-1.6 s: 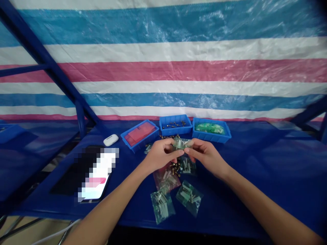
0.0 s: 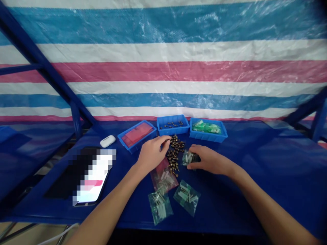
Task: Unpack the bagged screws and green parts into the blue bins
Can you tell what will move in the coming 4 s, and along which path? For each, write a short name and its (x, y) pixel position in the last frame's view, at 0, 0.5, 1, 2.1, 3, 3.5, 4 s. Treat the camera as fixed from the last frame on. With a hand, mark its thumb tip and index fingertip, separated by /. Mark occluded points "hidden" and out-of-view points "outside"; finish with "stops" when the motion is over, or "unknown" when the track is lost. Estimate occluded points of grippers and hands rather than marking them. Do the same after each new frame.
small green bag of parts: (190, 159) (182, 149) (181, 149) hidden hidden hidden hidden
small green bag of parts: (187, 197) (187, 197) (187, 197) (187, 197) (184, 153) (180, 155) (178, 145)
left hand: (169, 142)/(172, 139) (182, 154)/(181, 149) (179, 149)/(177, 150) (169, 138)/(172, 138) (182, 151)/(180, 154) (177, 152)/(176, 150) (181, 149)/(177, 150)
right hand: (187, 165)/(191, 161) (183, 154)/(182, 154) (185, 149)/(188, 154) (194, 165)/(191, 159) (186, 150)/(186, 153) (183, 155)/(183, 152) (183, 151)/(181, 148)

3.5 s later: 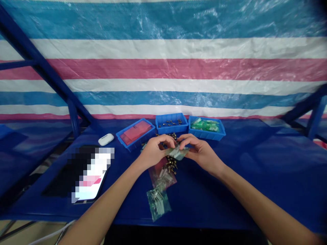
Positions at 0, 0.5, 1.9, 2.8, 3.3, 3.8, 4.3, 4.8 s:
small green bag of parts: (178, 152) (177, 143) (218, 127) hidden hidden hidden hidden hidden
small green bag of parts: (158, 203) (158, 203) (158, 203) (158, 203) (157, 203) (179, 145) (179, 146) (196, 121)
left hand: (175, 150)/(174, 148) (179, 147)/(175, 148) (173, 142)/(173, 141) (167, 137)/(168, 137) (166, 136)/(167, 137) (179, 149)/(177, 153) (176, 146)/(175, 148) (159, 135)/(158, 134)
right hand: (181, 153)/(181, 150) (181, 149)/(180, 146) (222, 127)/(222, 126) (174, 188)/(170, 177) (165, 207)/(159, 202) (181, 147)/(182, 148) (183, 147)/(184, 144) (196, 118)/(197, 121)

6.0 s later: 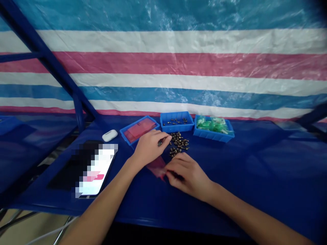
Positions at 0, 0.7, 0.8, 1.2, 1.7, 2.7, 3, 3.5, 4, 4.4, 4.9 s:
small green bag of parts: (151, 148) (151, 148) (151, 148) (151, 148) (151, 148) (151, 148) (151, 148) (151, 148) (151, 148) (151, 148) (158, 146)
pink bag of parts: (159, 168) (179, 142) (179, 141) (176, 151) (188, 131) (128, 121) (140, 128) (144, 125) (143, 127) (143, 127) (138, 130)
left hand: (171, 136)/(171, 140) (181, 153)/(177, 126) (181, 153)/(178, 125) (177, 147)/(178, 145) (173, 131)/(178, 132) (127, 124)/(126, 121) (137, 129)/(136, 126) (141, 126)/(142, 126) (148, 128)/(150, 125) (148, 130)/(150, 130) (160, 149)/(155, 143)
right hand: (169, 174)/(166, 174) (192, 137)/(189, 143) (192, 138)/(189, 143) (185, 144)/(181, 144) (191, 139)/(188, 139) (183, 148)/(183, 154) (181, 152)/(181, 157) (181, 155)/(182, 160) (181, 155)/(182, 159) (182, 153)/(184, 159) (184, 150)/(188, 156)

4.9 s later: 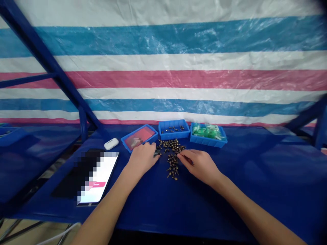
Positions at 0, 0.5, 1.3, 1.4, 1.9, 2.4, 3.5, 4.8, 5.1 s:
small green bag of parts: (156, 152) (157, 139) (195, 129) (210, 129) hidden hidden hidden hidden hidden
left hand: (159, 156)/(154, 150) (156, 142)/(155, 144) (169, 144)/(171, 136) (168, 143)/(170, 135) (172, 147)/(173, 141) (180, 160)/(177, 142) (181, 164)/(179, 145) (162, 145)/(168, 141) (153, 145)/(159, 141)
right hand: (180, 156)/(184, 162) (183, 152)/(181, 154) (200, 135)/(199, 133) (209, 130)/(206, 128) (211, 135)/(203, 127) (181, 153)/(176, 146) (183, 140)/(177, 134) (188, 141)/(181, 135) (194, 141)/(183, 136)

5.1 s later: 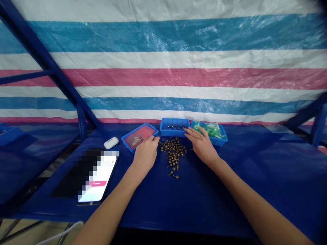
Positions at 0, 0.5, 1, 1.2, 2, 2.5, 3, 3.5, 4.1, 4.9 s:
left hand: (153, 144)/(159, 140) (150, 149)/(158, 147) (157, 145)/(165, 142) (159, 146)/(168, 143) (149, 140)/(150, 139) (151, 140)/(153, 140) (153, 140)/(152, 140) (170, 144)/(171, 141) (168, 145)/(169, 145) (168, 145)/(169, 146)
right hand: (194, 140)/(183, 135) (193, 139)/(184, 140) (196, 135)/(190, 132) (203, 131)/(203, 128) (205, 142)/(203, 134) (203, 141)/(204, 135) (201, 135)/(203, 131) (192, 151)/(192, 153) (185, 140)/(184, 140) (183, 154)/(181, 153)

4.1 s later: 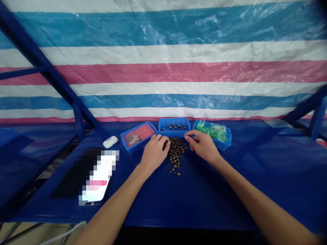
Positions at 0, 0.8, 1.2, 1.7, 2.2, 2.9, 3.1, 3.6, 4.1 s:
right hand: (185, 136)/(184, 137) (184, 151)/(182, 150) (185, 139)/(184, 133) (184, 148)/(185, 148) (184, 145)/(182, 143) (188, 135)/(187, 129) (194, 140)/(193, 141) (187, 145)/(184, 143) (184, 135)/(181, 129)

